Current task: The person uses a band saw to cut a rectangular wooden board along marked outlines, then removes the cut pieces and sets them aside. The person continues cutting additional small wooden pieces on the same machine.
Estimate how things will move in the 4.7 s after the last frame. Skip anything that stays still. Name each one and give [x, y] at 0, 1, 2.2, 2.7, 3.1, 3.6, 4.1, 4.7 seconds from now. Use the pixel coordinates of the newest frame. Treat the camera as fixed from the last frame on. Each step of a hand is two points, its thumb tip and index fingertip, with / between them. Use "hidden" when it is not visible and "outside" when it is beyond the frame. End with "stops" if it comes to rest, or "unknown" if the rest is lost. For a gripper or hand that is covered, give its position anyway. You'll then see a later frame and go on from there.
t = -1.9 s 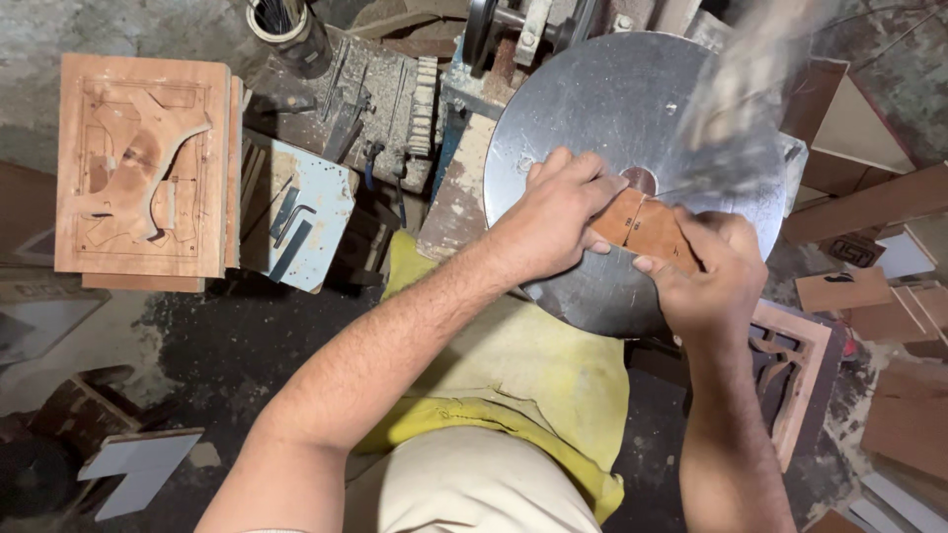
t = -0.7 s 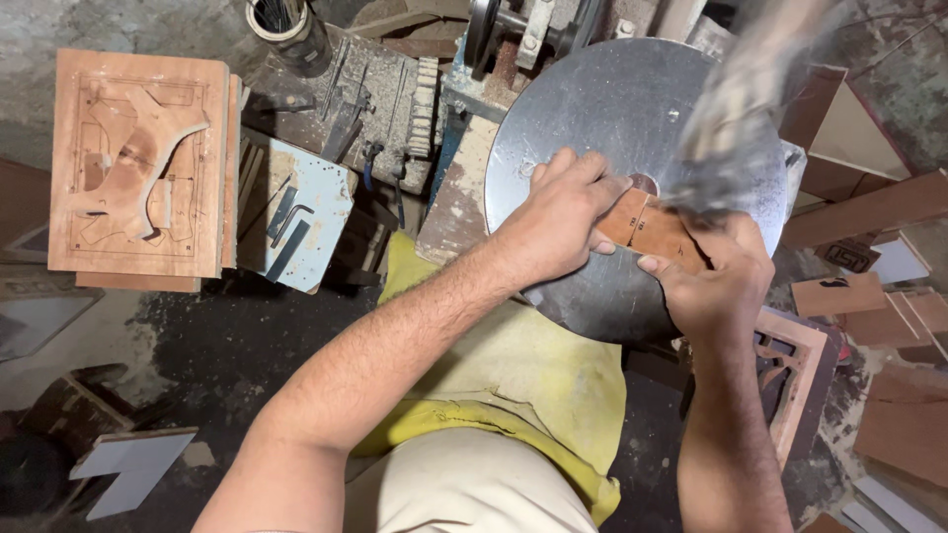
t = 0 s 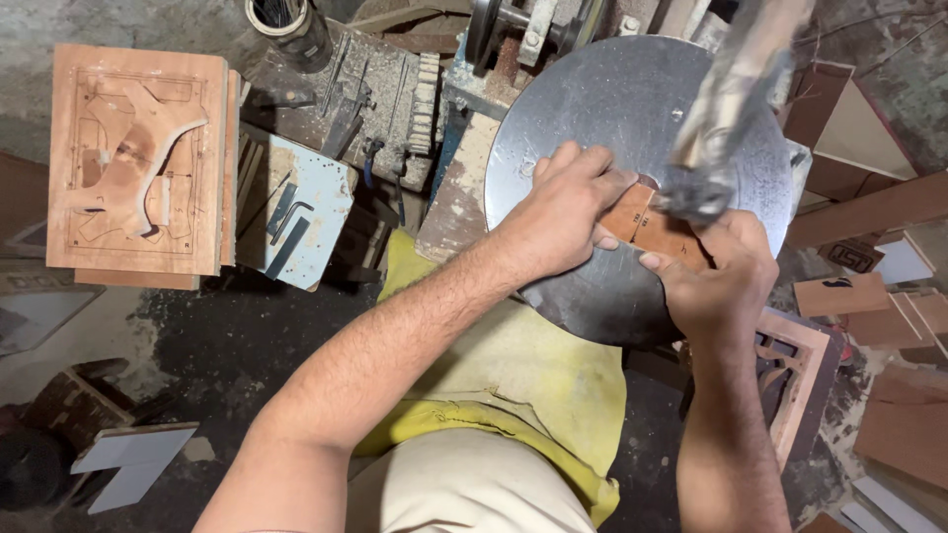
forked wooden cutout with small dark marks: [646, 224] [660, 208] [658, 203] [652, 211] [645, 220] [657, 198] [616, 253] [837, 414]
left hand: [614, 244]/[637, 176] [625, 229]/[646, 161] [628, 225]/[647, 157] [621, 225]/[644, 163] [611, 234]/[639, 168] [627, 217]/[650, 148] [580, 268]/[606, 203] [541, 281]/[550, 231]
right hand: [645, 257]/[684, 205] [654, 243]/[687, 203] [653, 240]/[691, 198] [645, 241]/[686, 200] [640, 249]/[684, 208] [649, 232]/[687, 193] [611, 282]/[655, 236] [784, 431]/[810, 433]

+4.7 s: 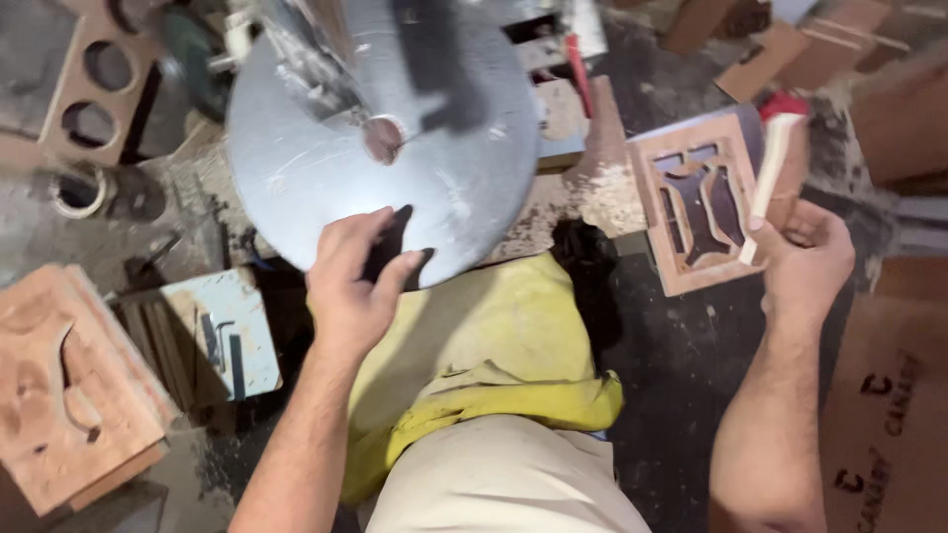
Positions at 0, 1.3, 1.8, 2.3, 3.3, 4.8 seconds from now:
forked wooden cutout with small dark marks: [779, 178] [737, 255] hidden hidden [707, 252] [707, 252]
forked wooden cutout with dark knot: [41, 378] [41, 378] [41, 378] [59, 352] [395, 235] [435, 164]
left hand: [418, 256]/[388, 211] [339, 289]/[316, 278] [137, 363]/[71, 385] [136, 351]/[83, 348] [427, 267]/[417, 235] [446, 200]/[414, 136]
right hand: [747, 225]/[770, 210] [691, 246]/[705, 244] unknown

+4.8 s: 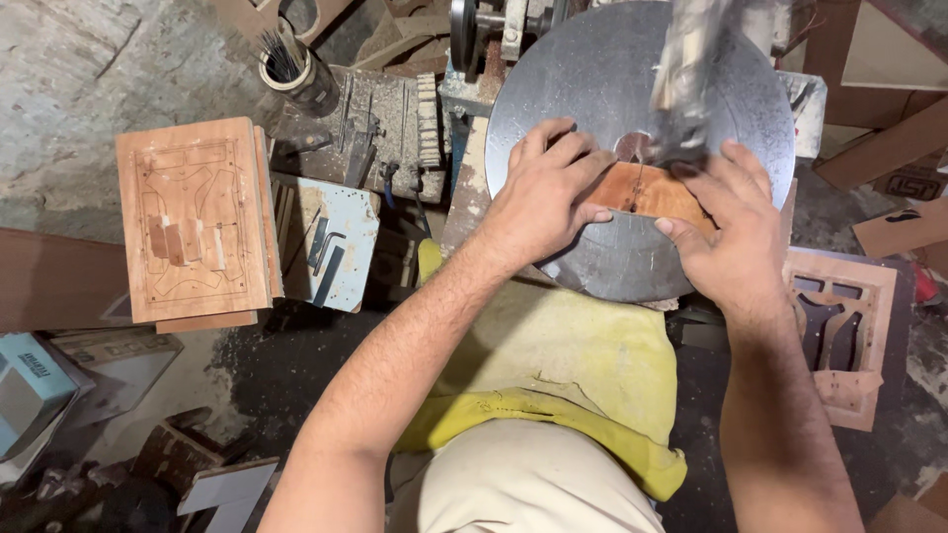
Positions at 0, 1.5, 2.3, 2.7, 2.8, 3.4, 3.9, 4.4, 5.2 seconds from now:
forked wooden cutout with dark knot: [643, 191] [646, 180] [648, 179] [650, 180] [651, 178] [650, 176] [652, 167] [656, 163] [660, 155]
left hand: [607, 223]/[612, 154] [613, 213]/[616, 145] [616, 207]/[624, 144] [620, 210]/[625, 145] [623, 209]/[627, 143] [626, 203]/[629, 139] [627, 201]/[632, 133] [633, 193]/[634, 127] [637, 180]/[637, 116]
right hand: [664, 225]/[677, 171] [670, 213]/[684, 159] [671, 217]/[687, 165] [675, 216]/[693, 161] [677, 215]/[692, 159] [677, 210]/[695, 158] [681, 206]/[695, 144] [684, 201]/[696, 154] [687, 189]/[704, 142]

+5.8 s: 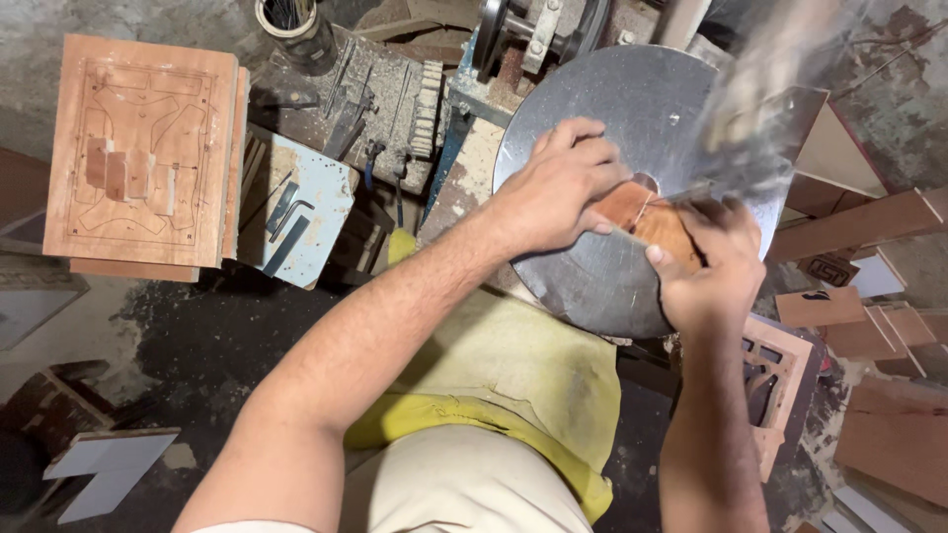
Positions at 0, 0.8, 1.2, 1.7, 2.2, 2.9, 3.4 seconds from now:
forked wooden cutout with dark knot: [646, 215] [643, 211] [628, 232] [627, 329] [766, 419] [728, 387] hidden
left hand: [610, 233]/[628, 172] [609, 231]/[633, 166] [591, 249]/[610, 190] [567, 330]/[593, 250] [484, 242]/[487, 225] [485, 252]/[494, 238] [433, 262]/[429, 254]
right hand: [651, 252]/[680, 208] [651, 252]/[680, 209] [636, 273]/[667, 227] [643, 385]/[680, 349] [747, 415]/[747, 431] [720, 393]/[713, 401] [706, 302]/[724, 291]

